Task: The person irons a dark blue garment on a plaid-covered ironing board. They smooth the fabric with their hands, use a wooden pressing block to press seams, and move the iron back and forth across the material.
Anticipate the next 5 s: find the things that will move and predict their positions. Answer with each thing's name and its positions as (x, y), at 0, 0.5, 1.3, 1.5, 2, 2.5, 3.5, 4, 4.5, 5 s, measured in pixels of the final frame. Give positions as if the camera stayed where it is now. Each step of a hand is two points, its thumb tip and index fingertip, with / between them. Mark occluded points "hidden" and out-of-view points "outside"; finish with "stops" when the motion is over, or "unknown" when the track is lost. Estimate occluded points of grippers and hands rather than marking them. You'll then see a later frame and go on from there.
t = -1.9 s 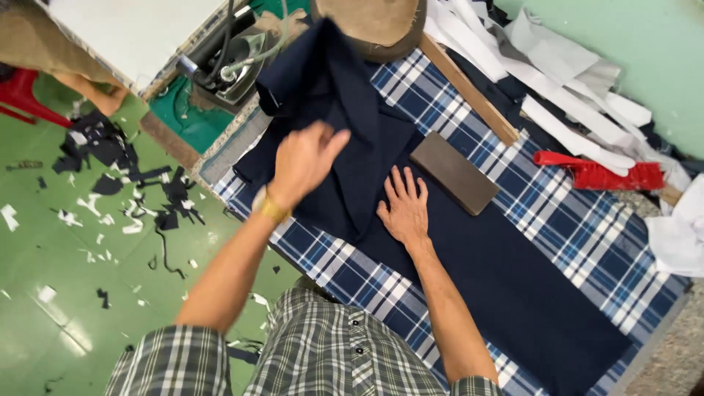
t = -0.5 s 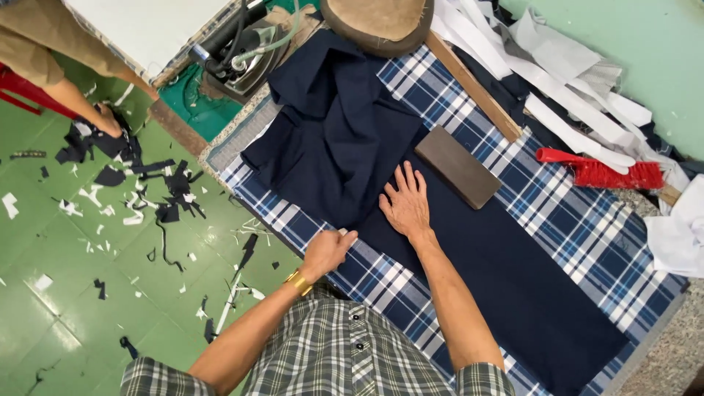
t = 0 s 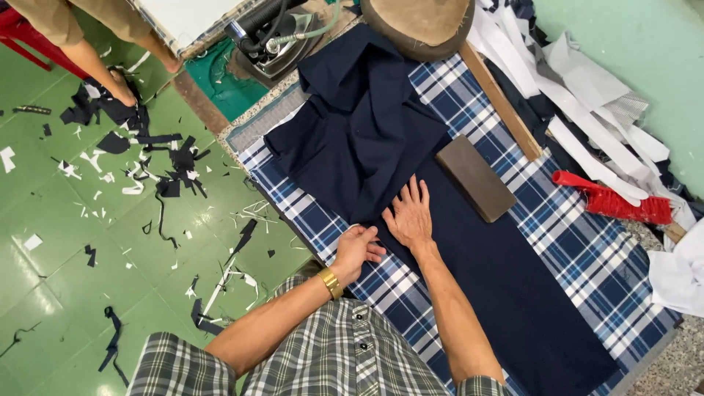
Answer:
dark blue trousers: (440, 218) (435, 214) (425, 212) stops
left hand: (374, 227)/(374, 236) (364, 226)/(367, 236) (419, 216)/(432, 205) (429, 221)/(443, 207) (451, 242)/(460, 216) (454, 251)/(468, 228) (462, 250)/(475, 224) (459, 250)/(473, 226) (463, 252)/(473, 225) (464, 256)/(477, 232)
right hand: (383, 206)/(386, 186) (379, 211)/(382, 186) (413, 213)/(429, 196) (427, 238)/(447, 222) (493, 294)/(516, 286) (541, 346)/(574, 348) (491, 257)/(520, 246) (581, 335)/(610, 330) outside outside

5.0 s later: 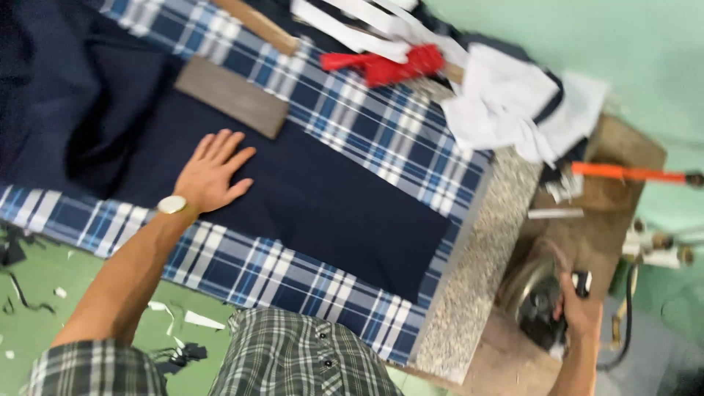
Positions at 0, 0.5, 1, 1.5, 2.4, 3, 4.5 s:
wooden pressing block: (232, 97) (232, 97) (232, 97) (231, 93) (309, 149) (200, 220) (139, 195)
steam iron with black handle: (547, 301) (456, 242) (337, 156) (382, 182) (445, 226) (323, 160) (244, 111)
left hand: (250, 179)/(252, 148) (250, 181)/(251, 148) (248, 180)/(249, 146) (225, 123)/(239, 71) (300, 158)/(322, 133) (176, 241)/(205, 210) (127, 220)/(149, 176)
right hand: (564, 272)/(562, 297) (434, 211)/(453, 218) (278, 126)/(310, 132) (344, 154)/(369, 165) (423, 201)/(444, 219) (261, 131)/(295, 137) (172, 68)/(208, 83)

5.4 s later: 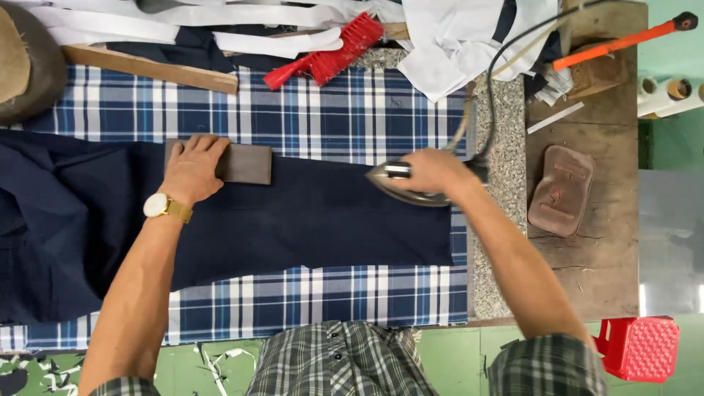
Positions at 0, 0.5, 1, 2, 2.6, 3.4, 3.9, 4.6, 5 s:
wooden pressing block: (220, 162) (240, 166) (382, 174) (414, 183) stops
steam iron with black handle: (420, 183) (468, 183) (484, 193) (441, 260) (202, 218) (135, 223) (156, 225) (240, 219) (172, 218)
left hand: (221, 183)/(228, 141) (243, 185)/(247, 144) (377, 193)/(390, 157) (216, 293)/(203, 278) (145, 274)/(124, 260) (125, 269)/(75, 258) (124, 270)/(75, 260) (137, 300)/(111, 292) (344, 269)/(342, 251)
right hand: (384, 186)/(407, 185) (436, 184)/(460, 187) (453, 170)/(475, 182) (413, 248)/(433, 243) (144, 234)/(190, 214) (93, 253)/(131, 231) (107, 249)/(141, 229) (191, 236)/(225, 217) (118, 243)/(146, 228)

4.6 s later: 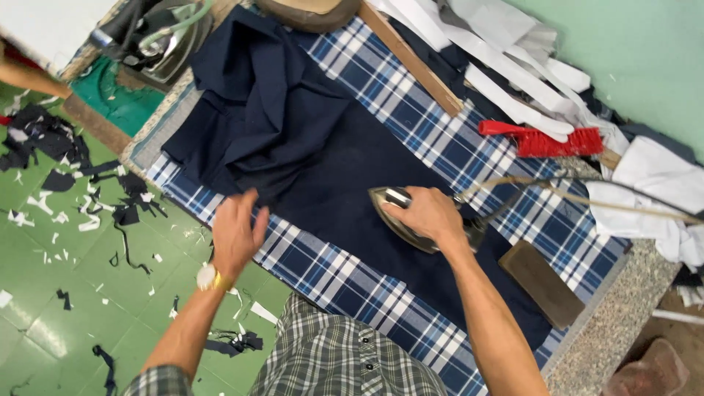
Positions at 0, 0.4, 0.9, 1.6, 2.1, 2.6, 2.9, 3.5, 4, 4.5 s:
wooden pressing block: (540, 284) (540, 284) (539, 291) (336, 238) (369, 193) (358, 176) stops
steam iron with black handle: (420, 220) (364, 179) (369, 187) (439, 240) (471, 258) (455, 241) (454, 242) (538, 310) (573, 335) (501, 275)
left hand: (271, 213)/(260, 193) (440, 312)/(449, 297) (473, 289)/(484, 249) (320, 260)/(335, 214) (347, 200)/(372, 166) (434, 351)/(447, 333) (514, 380)/(528, 339) outside (360, 225)/(379, 191) (337, 191)/(369, 159)
right hand: (379, 206)/(401, 207) (325, 172)/(338, 172) (327, 173)/(346, 173) (398, 229)/(419, 235) (434, 250)/(453, 257) (416, 236)/(429, 233) (420, 242)/(432, 238) (509, 301)/(512, 303) (534, 326)/(537, 325) (459, 266)/(468, 262)

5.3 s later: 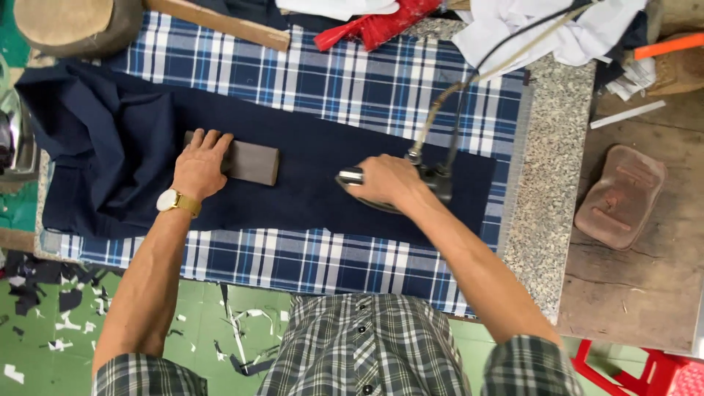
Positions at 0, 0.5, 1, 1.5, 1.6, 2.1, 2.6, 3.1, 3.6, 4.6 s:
wooden pressing block: (232, 158) (365, 181) (404, 187) (463, 180) (466, 161) (459, 152) stops
steam iron with black handle: (391, 185) (484, 205) (528, 231) (584, 301) (585, 305) (533, 255) (419, 200) (467, 235) (424, 219) (397, 235)
left hand: (222, 179)/(230, 137) (346, 198)/(358, 160) (389, 205)/(401, 167) (443, 195)/(461, 160) (448, 175)/(466, 139) (368, 180)/(359, 164) (245, 212)/(249, 229) (246, 211)/(251, 227) (252, 211)/(257, 229) (243, 211)/(260, 236)
right hand: (350, 188)/(364, 189) (452, 202)/(467, 205) (494, 225)/(510, 229) (557, 288)/(576, 300) (559, 293)/(575, 301) (505, 254)/(518, 227) (371, 203)/(393, 191) (431, 244)/(449, 238) (385, 211)/(406, 203) (357, 247)/(381, 244)

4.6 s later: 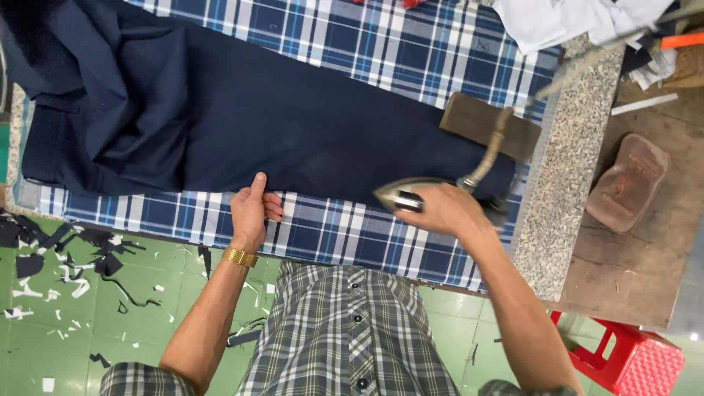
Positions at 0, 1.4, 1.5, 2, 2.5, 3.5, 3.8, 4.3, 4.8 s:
dark blue trousers: (253, 123) (253, 122) (250, 122) (269, 120) stops
wooden pressing block: (491, 128) (491, 128) (491, 128) (491, 128) (494, 125) (355, 189) (334, 186) stops
steam iron with black handle: (435, 205) (367, 187) (367, 188) (415, 203) (516, 235) (475, 219) (459, 214) (455, 213) (507, 223)
left hand: (261, 171)/(278, 200) (233, 191)/(249, 204) (224, 185)/(243, 197) (378, 122)/(376, 116) (482, 150)/(506, 104) (346, 211)/(360, 171) (325, 206)/(338, 168) (327, 201)/(340, 167) (332, 208)/(342, 167)
right hand: (393, 214)/(414, 213) (320, 206)/(342, 197) (321, 204)/(342, 195) (375, 214)/(389, 207) (479, 234)/(492, 239) (434, 228)/(447, 227) (416, 231)/(427, 213) (415, 225)/(424, 210) (467, 236)/(477, 231)

